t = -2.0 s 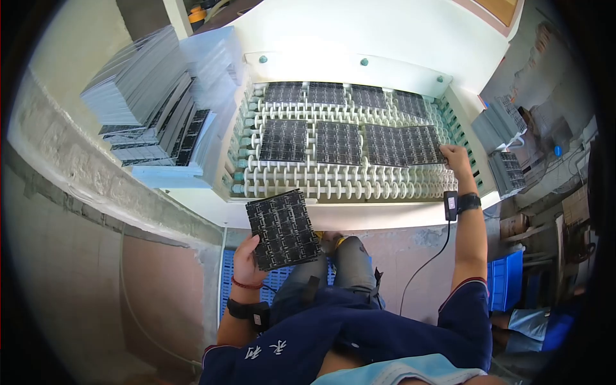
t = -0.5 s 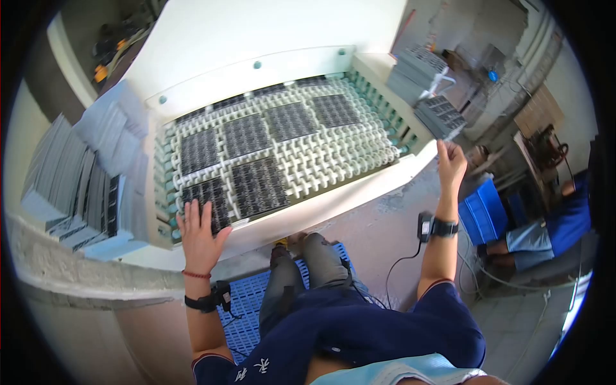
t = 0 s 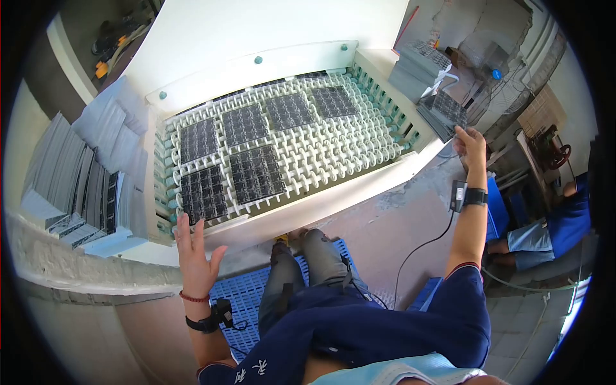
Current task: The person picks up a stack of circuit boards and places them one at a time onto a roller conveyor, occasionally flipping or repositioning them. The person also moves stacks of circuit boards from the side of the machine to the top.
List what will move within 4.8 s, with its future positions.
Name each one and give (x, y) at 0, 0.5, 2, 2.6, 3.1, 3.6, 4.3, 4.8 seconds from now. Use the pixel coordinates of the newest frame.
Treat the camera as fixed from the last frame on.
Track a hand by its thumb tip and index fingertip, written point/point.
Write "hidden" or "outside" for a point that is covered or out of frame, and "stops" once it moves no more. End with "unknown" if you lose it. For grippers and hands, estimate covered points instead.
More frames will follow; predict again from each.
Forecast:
stack of black circuit boards: (444, 113) (451, 124) (227, 246) (228, 254) (226, 258) (225, 251) (226, 267) (234, 249)
black circuit board: hidden hidden (297, 130) (298, 124) (284, 118) (242, 113) stops
black circuit board: hidden hidden hidden (314, 118) (263, 117) stops
black circuit board: hidden hidden hidden hidden hidden hidden (203, 188) (196, 174)
left hand: (224, 247)/(200, 221) (234, 263)/(214, 234) (217, 259)/(215, 242) (210, 274)/(216, 253) (210, 275)/(212, 257) (215, 267)/(213, 252) (211, 283)/(215, 266) (222, 257)/(221, 241)
right hand: (458, 125)/(462, 128) (476, 143)/(472, 145) (325, 137)/(326, 145) (353, 122)/(357, 117) (289, 143)/(293, 129) (254, 247)/(260, 248) (260, 168)/(262, 174) (270, 217)/(273, 219)

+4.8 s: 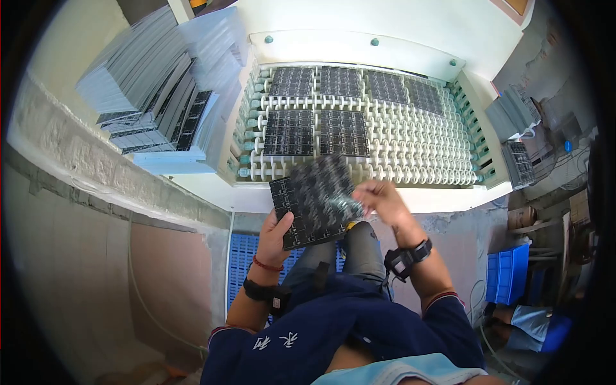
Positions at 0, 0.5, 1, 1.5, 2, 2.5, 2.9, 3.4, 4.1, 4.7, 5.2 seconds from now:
stack of black circuit boards: (306, 212) (308, 215) (307, 216) (306, 223) (293, 230) (293, 240) (300, 224) (315, 213) (314, 221) (311, 204) (305, 210)
black circuit board: (325, 191) (400, 130) (387, 78) stops
black circuit board: hidden hidden (398, 149) (424, 119) stops
black circuit board: hidden hidden hidden hidden hidden (258, 161) (295, 105) stops
black circuit board: hidden hidden hidden hidden (319, 191) (296, 153) (346, 149) (349, 137) (351, 128) (348, 107) (348, 107)
black circuit board: hidden hidden hidden hidden hidden hidden hidden (358, 181) (407, 122) stops
left hand: (291, 215)/(295, 199) (288, 227)/(294, 210) (283, 225)/(295, 207) (285, 236)/(291, 218) (277, 237)/(286, 222) (270, 253)/(282, 234) (281, 236)/(290, 220) (298, 222)/(306, 205) (287, 236)/(303, 217) (294, 220)/(299, 201) (271, 218)/(293, 207)
right hand: (354, 193)/(354, 197) (412, 142)/(418, 138) (422, 159)/(418, 161) (423, 156)/(426, 150) (348, 200)/(350, 209) (320, 153)/(321, 158) (376, 156)/(377, 157) (386, 189)/(385, 193) (368, 159)/(367, 150) (357, 195)/(358, 191) (463, 142)/(460, 144)

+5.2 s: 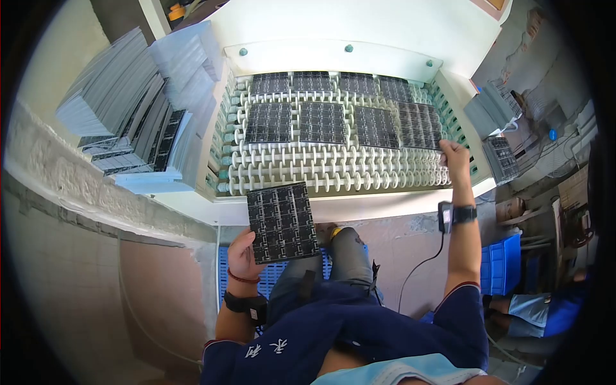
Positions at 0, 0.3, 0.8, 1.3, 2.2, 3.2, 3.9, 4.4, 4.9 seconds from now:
stack of black circuit boards: (283, 222) (280, 220) (286, 210) hidden hidden hidden hidden hidden hidden
black circuit board: (421, 126) (418, 130) (415, 114) stops
black circuit board: hidden hidden hidden (273, 176) (274, 105) stops
black circuit board: hidden hidden hidden (329, 168) (327, 103) stops
black circuit board: hidden hidden hidden (341, 168) (375, 106) stops
stack of black circuit boards: hidden hidden hidden (500, 160) (508, 159) (501, 160) (502, 165) (421, 192) (322, 209)
left hand: (250, 233)/(271, 221) (254, 231)/(265, 215) (263, 217)/(274, 208) (276, 193)/(261, 164) (292, 222)/(273, 186) (273, 239)/(257, 209) (273, 231)/(276, 214) (294, 197)/(324, 196) (298, 220)/(309, 209)
right hand: (442, 142)/(439, 144) (433, 142)/(436, 139) (323, 221)/(323, 225) (371, 176)/(372, 183) (505, 179)/(517, 182) (512, 174)/(510, 181) (513, 187)/(511, 187) (436, 224)/(431, 213) (362, 223)/(360, 225)

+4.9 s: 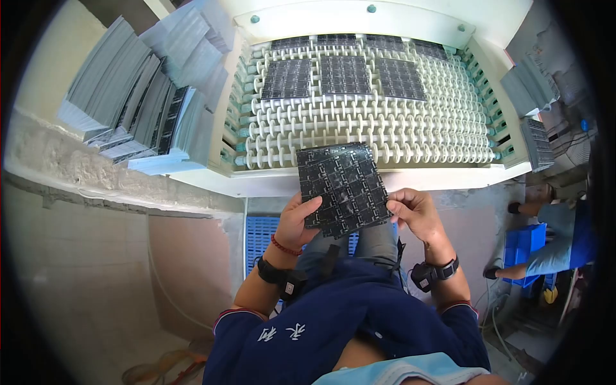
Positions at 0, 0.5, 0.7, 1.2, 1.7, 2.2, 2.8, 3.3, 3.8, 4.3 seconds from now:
stack of black circuit boards: (342, 189) (330, 185) (338, 171) (334, 168) (321, 164) (302, 179) (281, 196) (255, 240) (259, 243) (256, 248)
left hand: (317, 197)/(330, 184) (301, 198)/(324, 183) (316, 187)/(332, 172) (304, 183)/(320, 167) (293, 179)/(303, 162) (276, 197)/(282, 178) (263, 205)/(267, 187) (249, 226)/(257, 209) (253, 231)/(263, 213) (247, 244)/(255, 225)
right hand: (389, 202)/(387, 203) (462, 89)/(462, 94) (452, 91)/(459, 82) (368, 222)/(369, 207) (533, 171)/(532, 170) (547, 162)/(544, 171) (545, 162)/(543, 168) (543, 158)/(538, 162) (551, 174)/(548, 180) (353, 153)/(357, 160)

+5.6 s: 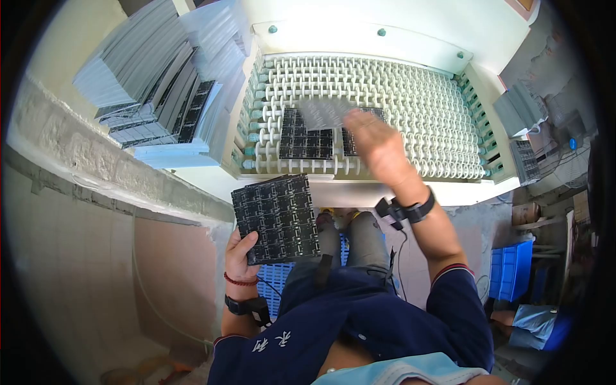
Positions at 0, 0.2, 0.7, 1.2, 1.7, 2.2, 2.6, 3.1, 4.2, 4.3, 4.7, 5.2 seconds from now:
stack of black circuit boards: (276, 218) (290, 203) (360, 177) (331, 193) (334, 189) (339, 189) (342, 187) hidden hidden hidden hidden hidden
black circuit board: (323, 113) (403, 112) (417, 79) stops
black circuit board: hidden hidden hidden (460, 124) (451, 83) stops
black circuit board: hidden hidden hidden hidden hidden hidden hidden (317, 146) (331, 113) stops
black circuit board: hidden hidden hidden hidden hidden hidden hidden (362, 149) (368, 126) (368, 124) (377, 104) (377, 104)
black circuit board: hidden hidden hidden hidden hidden hidden hidden (390, 144) (440, 134) (453, 136) (462, 142) (453, 115)
black circuit board: hidden hidden hidden hidden hidden hidden hidden hidden hidden hidden (467, 151) (393, 167)
left hand: (254, 233)/(259, 217) (270, 217)/(274, 200) (346, 183)/(351, 170) (298, 204)/(317, 189) (312, 198)/(323, 188) (324, 196)/(329, 189) (319, 189)/(326, 184) (312, 159)/(292, 130) (376, 170)/(375, 140) (375, 167)/(374, 136) (389, 164)/(385, 130) (376, 193)/(385, 187)
right hand: (361, 137)/(352, 120) (428, 130)/(421, 119) (396, 195)/(393, 194) (474, 141)/(480, 135) (366, 204)/(364, 203) (371, 207)/(371, 207) (375, 199)/(373, 203) (419, 152)/(416, 156) (463, 143)/(460, 146) (474, 145)/(471, 149) (487, 167)/(482, 167) (472, 181)/(468, 181)

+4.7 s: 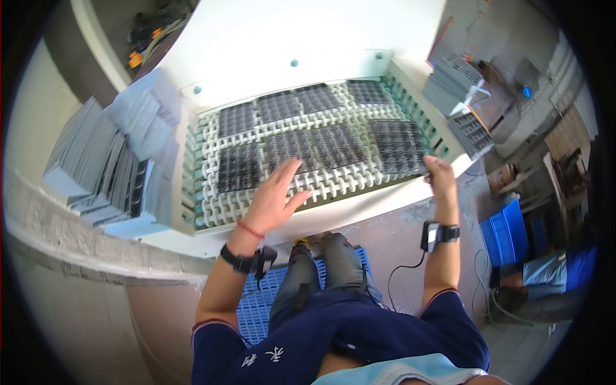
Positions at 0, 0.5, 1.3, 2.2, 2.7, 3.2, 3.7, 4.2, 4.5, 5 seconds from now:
black circuit board: (395, 141) (312, 106) stops
black circuit board: (400, 149) (322, 193) (237, 211) (223, 196) (210, 166) stops
stack of black circuit boards: (472, 132) (472, 132) (474, 135) (415, 173) (264, 223) (251, 223) (246, 223) (240, 228) (258, 221) (248, 236)
black circuit board: hidden hidden hidden hidden hidden (260, 192) (246, 200) (267, 155) stops
left hand: (309, 192)/(299, 162) (304, 222)/(313, 214) (227, 227)/(231, 220) (266, 226)/(245, 197) (249, 236)/(261, 224) (240, 233)/(244, 221) (234, 230)/(239, 218) (224, 242)/(230, 229) (243, 234)/(247, 223) (226, 255)/(238, 235)
right hand: (426, 157)/(422, 159) (407, 179)/(403, 180) (490, 146)/(490, 152) (438, 200)/(431, 196) (297, 231)/(294, 228) (307, 195)/(310, 202) (294, 198)/(298, 201) (356, 144)/(357, 147) (325, 184)/(329, 178) (405, 125)/(405, 127)

